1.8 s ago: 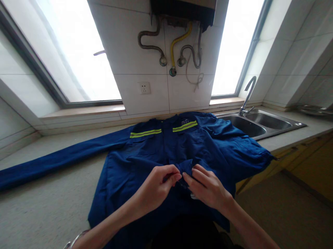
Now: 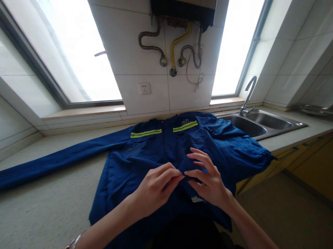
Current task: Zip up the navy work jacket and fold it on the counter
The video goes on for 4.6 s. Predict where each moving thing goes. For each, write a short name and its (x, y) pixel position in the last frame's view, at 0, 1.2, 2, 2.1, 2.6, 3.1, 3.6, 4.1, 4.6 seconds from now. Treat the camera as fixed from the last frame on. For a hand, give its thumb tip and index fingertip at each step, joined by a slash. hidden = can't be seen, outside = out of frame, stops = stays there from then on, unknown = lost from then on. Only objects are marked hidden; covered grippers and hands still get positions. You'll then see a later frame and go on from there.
left hand: (179, 178)/(182, 178) (185, 176)/(181, 179) (198, 223)/(196, 204) (194, 223)/(195, 205) (173, 180)/(178, 178) (175, 145)/(177, 141) (175, 154)/(184, 151) (176, 155)/(183, 152) (177, 156)/(184, 154)
right hand: (191, 177)/(186, 178) (188, 177)/(183, 174) (203, 161)/(201, 160) (203, 159)/(201, 158) (202, 152)/(199, 150) (196, 150)/(195, 149) (199, 161)/(195, 158) (198, 161)/(193, 158) (197, 160)/(192, 159)

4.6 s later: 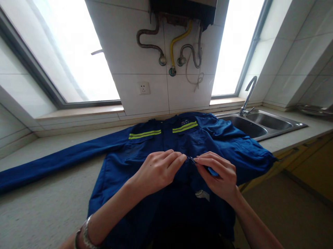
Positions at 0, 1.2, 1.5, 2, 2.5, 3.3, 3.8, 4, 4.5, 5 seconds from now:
left hand: (178, 161)/(186, 159) (182, 167)/(189, 161) (184, 172)/(191, 164) (185, 170)/(189, 163) (193, 175)/(191, 166) (191, 161)/(188, 169) (194, 164)/(188, 171) (192, 165)/(187, 171) (190, 167)/(187, 173) (197, 169)/(191, 176)
right hand: (200, 166)/(194, 164) (201, 164)/(199, 163) (201, 166)/(198, 165) (200, 169)/(197, 167) (200, 168)/(197, 166) (198, 175)/(195, 176) (196, 176)/(193, 178) (196, 178)/(195, 183) (196, 178)/(195, 181) (196, 184)/(195, 186)

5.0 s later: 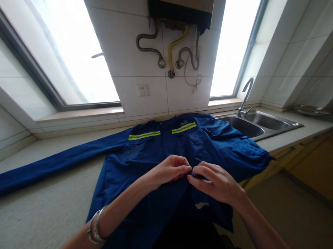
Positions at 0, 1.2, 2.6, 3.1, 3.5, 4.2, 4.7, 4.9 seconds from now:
left hand: (194, 167)/(189, 174) (192, 166)/(190, 171) (197, 176)/(201, 179) (189, 187)/(186, 194) (189, 183)/(185, 190) (190, 175)/(188, 183) (195, 179)/(181, 191) (197, 179)/(183, 187)
right hand: (193, 181)/(192, 182) (196, 173)/(191, 184) (207, 177)/(204, 182) (187, 196)/(172, 214) (186, 193)/(175, 209) (189, 190)/(182, 205) (191, 187)/(188, 207) (192, 187)/(189, 206)

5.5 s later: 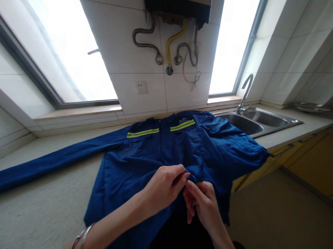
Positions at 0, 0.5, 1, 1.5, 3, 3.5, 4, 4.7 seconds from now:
left hand: (188, 174)/(181, 186) (188, 174)/(183, 183) (178, 194)/(180, 194) (172, 173)/(168, 173) (173, 142)/(167, 146) (189, 154)/(187, 155) (195, 190)/(177, 195) (192, 183)/(183, 193)
right hand: (188, 181)/(184, 198) (189, 185)/(184, 201) (192, 195)/(191, 219) (190, 197)/(188, 223) unknown

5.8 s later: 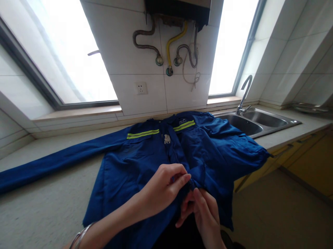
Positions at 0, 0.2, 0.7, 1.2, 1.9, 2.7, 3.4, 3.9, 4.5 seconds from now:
left hand: (191, 176)/(187, 188) (191, 176)/(186, 188) (193, 178)/(187, 189) (192, 180)/(186, 192) (188, 174)/(185, 181) (176, 195)/(186, 180) (174, 196)/(185, 180) (176, 195)/(186, 179) (176, 199)/(187, 183)
right hand: (196, 189)/(184, 204) (195, 189)/(185, 205) (193, 187)/(184, 202) (192, 187)/(186, 203) (195, 185)/(192, 181) (198, 184)/(192, 181) (202, 182)/(196, 178) (201, 182)/(194, 180) (199, 184)/(192, 181)

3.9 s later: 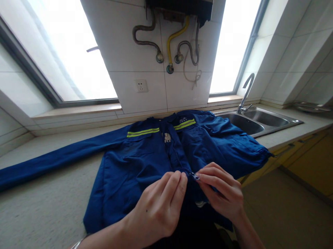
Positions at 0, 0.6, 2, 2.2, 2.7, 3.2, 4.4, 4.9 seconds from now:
left hand: (177, 195)/(187, 179) (177, 199)/(188, 182) (187, 204)/(193, 189) (187, 200)/(193, 187) (187, 199)/(191, 187) (189, 202)/(197, 193) (193, 179)/(194, 184) (197, 184)/(194, 189)
right hand: (202, 182)/(196, 180) (200, 184)/(193, 181) (201, 183)/(192, 180) (203, 177)/(199, 174) (200, 189)/(194, 187) (205, 191)/(194, 186) (197, 183)/(195, 191) (198, 189)/(192, 192)

